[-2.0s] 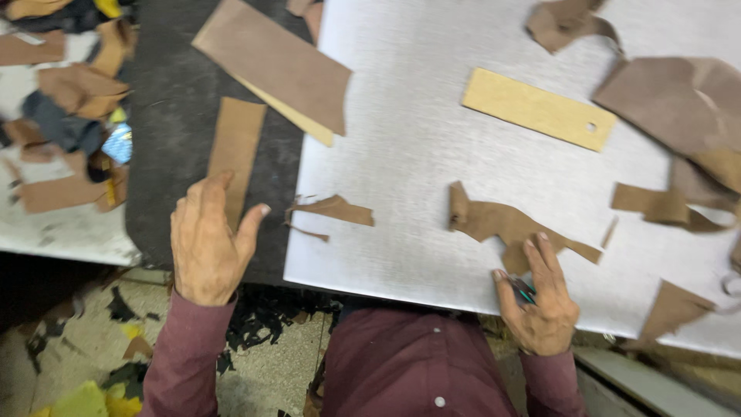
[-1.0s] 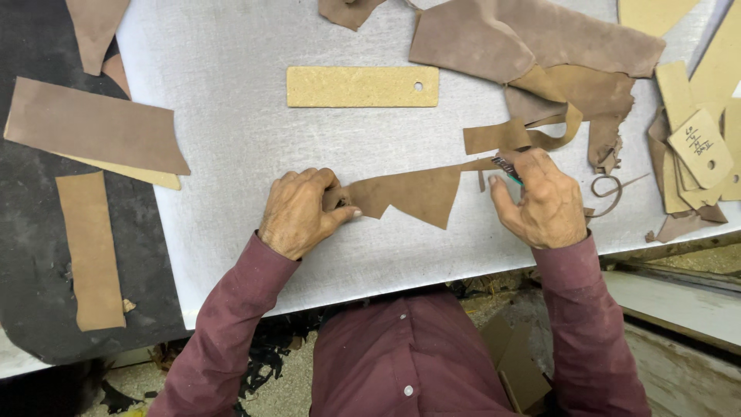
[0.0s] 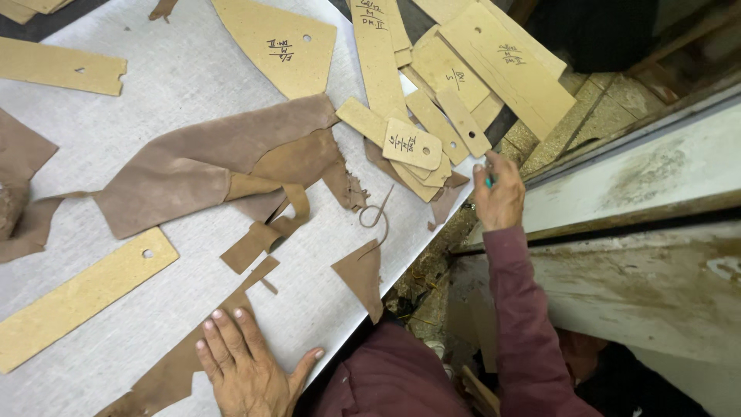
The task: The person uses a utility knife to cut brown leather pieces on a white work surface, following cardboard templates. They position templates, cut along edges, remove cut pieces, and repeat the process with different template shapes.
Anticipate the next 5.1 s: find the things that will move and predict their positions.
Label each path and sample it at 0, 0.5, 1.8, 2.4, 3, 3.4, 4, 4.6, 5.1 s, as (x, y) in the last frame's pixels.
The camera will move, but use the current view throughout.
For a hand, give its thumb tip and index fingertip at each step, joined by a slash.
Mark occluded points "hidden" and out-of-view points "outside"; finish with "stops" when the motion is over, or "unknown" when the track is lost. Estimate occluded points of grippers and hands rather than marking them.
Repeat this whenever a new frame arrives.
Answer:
teal utility knife: (489, 178) hidden (282, 332) (286, 327) hidden hidden (258, 344) (269, 302) (287, 328)
small pale rectangular cardboard template: (463, 122) hidden (199, 347) (201, 343) (224, 332) (230, 331) (225, 337) (214, 336) (210, 340)
long irregular brown leather scrap: (191, 353) (193, 353) (185, 363) (178, 374) stops
left hand: (319, 351)/(235, 311) (255, 384)/(171, 368) (187, 389)/(168, 371) (184, 390)/(168, 368) (229, 322)/(266, 295) (232, 327)/(268, 297) (222, 319)/(245, 300) (222, 352)/(230, 313) (232, 360)/(232, 314)

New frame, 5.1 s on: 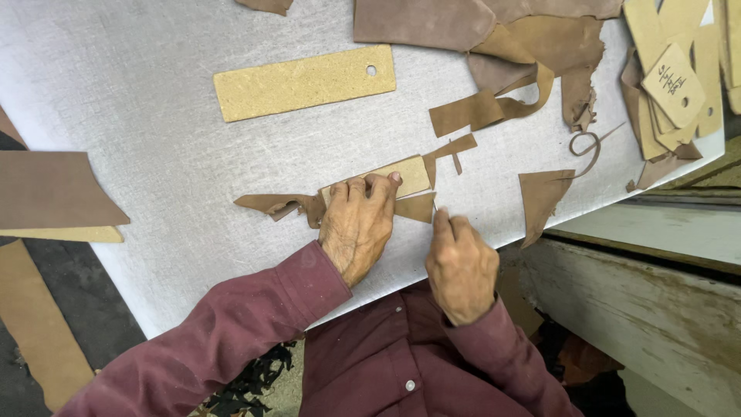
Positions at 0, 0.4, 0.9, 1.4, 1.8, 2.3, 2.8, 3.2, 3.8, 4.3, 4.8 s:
teal utility knife: (437, 211) (463, 219) (458, 217) (446, 220) (468, 202) (480, 202) (464, 210) (453, 287) (550, 161) (498, 202) (555, 82)
small pale rectangular cardboard template: (375, 184) (376, 184) (320, 112) stops
large brown leather hide: (504, 23) (504, 23) (504, 23) (504, 23) (504, 23) (504, 23) (504, 23) (504, 23) (504, 23) (503, 28) (463, 115)
short rectangular brown leather piece: hidden hidden (384, 180) (392, 173) (402, 152) (158, 255) (98, 296) (82, 312) stops
left hand: (371, 213)/(391, 172) (371, 206)/(376, 153) (355, 179)/(335, 147) (358, 165)/(338, 150) (384, 161)/(380, 145) (186, 256)/(182, 235) (122, 313)/(73, 310) (193, 305)/(165, 293) (435, 230)/(427, 225) (455, 194)/(458, 138) (409, 298)/(416, 254)
right hand: (447, 223)/(445, 204) (446, 211)/(460, 196) (435, 210)/(446, 197) (430, 217)/(423, 187) (451, 199)/(449, 186) (466, 200)/(463, 178) (445, 202)/(440, 178) (421, 275)/(418, 249) (533, 159)/(536, 136) (475, 206)/(473, 205) (538, 93)/(571, 55)

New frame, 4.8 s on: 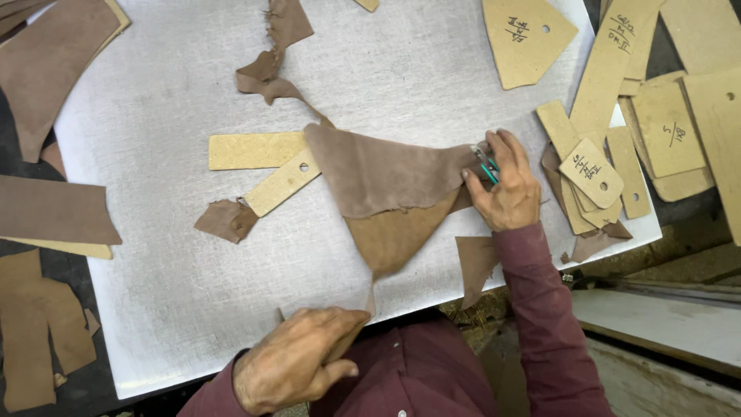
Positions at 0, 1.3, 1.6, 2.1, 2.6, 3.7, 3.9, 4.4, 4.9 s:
teal utility knife: (486, 166) (655, 201) (636, 174) hidden hidden (572, 32) (489, 175) (461, 204) (453, 229)
large brown leather hide: (399, 185) (558, 162) (539, 139) (524, 140) (507, 217) (391, 192) (333, 162) (324, 158) (329, 172)
crumpled brown leather offcut: (226, 220) (226, 220) (231, 203) (345, 292) (365, 314) stops
left hand: (344, 344)/(354, 302) (396, 243)/(400, 231) (260, 210)/(237, 187) (387, 309)/(395, 286) (383, 235)/(388, 207) (230, 219)/(232, 213) (238, 218)/(230, 208) (236, 269)/(198, 234) (306, 260)/(267, 214)
right hand: (475, 174)/(494, 146) (673, 145)/(670, 158) (607, 133)/(608, 142) (503, 126)/(508, 127) (535, 160)/(538, 152) (522, 60)/(530, 24) (463, 162)/(475, 135) (452, 207)/(462, 206) (446, 221)/(449, 196)

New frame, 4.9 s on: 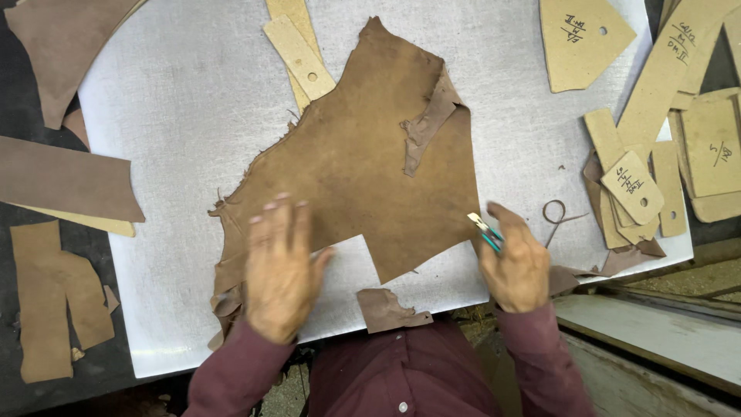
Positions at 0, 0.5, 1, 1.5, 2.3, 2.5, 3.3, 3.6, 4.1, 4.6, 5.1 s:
teal utility knife: (486, 233) (532, 92) (503, 270) (508, 275) (512, 279) (511, 278) (567, 191) (610, 43) (665, 41) (517, 204) (499, 234)
long yellow rectangular cardboard template: (300, 52) (300, 52) (300, 52) (300, 52) (283, 60) (244, 47) (200, 46) stops
small pale rectangular cardboard template: (299, 59) (299, 59) (299, 59) (299, 59) (277, 48) (239, 36) (193, 31) stops
triangular cardboard template with writing: (580, 32) (580, 32) (580, 32) (580, 32) (580, 32) (580, 32) (580, 32) (587, 24) (582, 52) (444, 185) (446, 193)
large brown leather hide: (359, 162) (375, 161) stops
left hand: (330, 251)/(295, 201) (423, 251)/(400, 183) (468, 168)/(459, 98) (368, 176)/(351, 111) (321, 90)/(316, 59) (286, 75)/(280, 38) (403, 223)/(399, 164) (450, 244)/(427, 174) (421, 318)/(378, 258) (385, 275)/(376, 251) (397, 262)/(383, 227)
right hand: (479, 225)/(486, 199) (531, 86)/(550, 50) (501, 264)/(512, 234) (499, 259)/(514, 238) (507, 256)/(526, 240) (510, 256)/(525, 240) (561, 177)/(591, 152) (580, 59)/(632, 13) (605, 49)/(631, 39) (487, 200)/(486, 201) (472, 227)/(472, 218)

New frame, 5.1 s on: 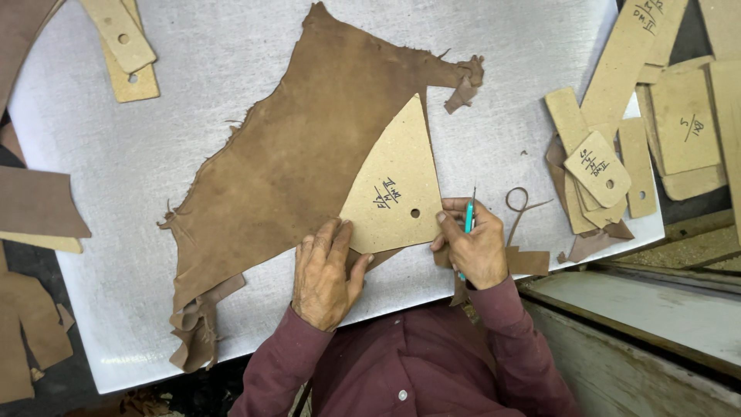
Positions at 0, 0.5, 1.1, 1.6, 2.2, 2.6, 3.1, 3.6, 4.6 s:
teal utility knife: (469, 222) (469, 246) (441, 234) (528, 212) (404, 164) (462, 246) (476, 223) (503, 186) (533, 244)
triangular cardboard template with writing: (395, 189) (391, 185) (393, 187) (410, 217) (362, 183) (375, 190) (402, 198) (410, 206) (427, 184)
left hand: (364, 258)/(346, 223) (365, 255)/(345, 217) (370, 257)/(346, 213) (327, 267)/(285, 221) (354, 261)/(362, 247) (361, 270)/(343, 254) (331, 268)/(329, 256) (355, 286)/(354, 263) (344, 286)/(334, 265)
right hand: (441, 217)/(442, 207) (453, 239)/(458, 217) (433, 233)/(443, 210) (492, 212)/(486, 202) (410, 165)/(391, 140) (445, 239)/(447, 223) (463, 209)/(444, 204) (479, 176)/(467, 172) (489, 207)/(484, 204)

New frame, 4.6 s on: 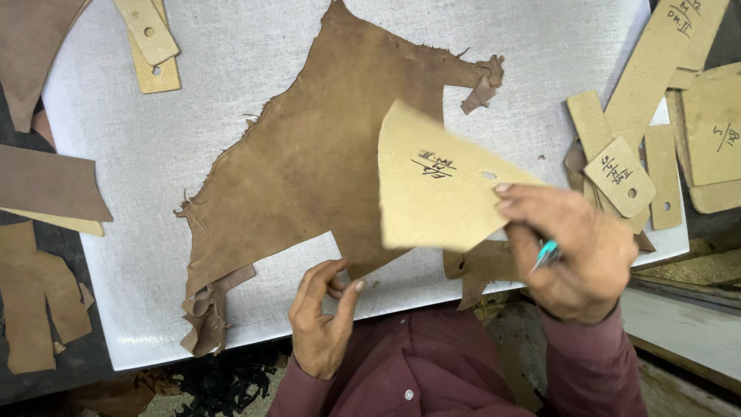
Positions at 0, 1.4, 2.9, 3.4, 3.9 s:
teal utility knife: (545, 251) (493, 236) (445, 259) (465, 168) (474, 161)
triangular cardboard template with writing: (438, 185) (424, 200) (378, 178) (384, 182) (388, 183)
left hand: (352, 282)/(343, 261) (373, 272)/(347, 249) (366, 276)/(348, 236) (366, 277)/(350, 235) (366, 280)/(360, 261)
right hand: (501, 211)/(496, 208) (459, 230)/(458, 226) (414, 259)/(418, 237) (453, 168)/(453, 145) (454, 162)/(451, 144)

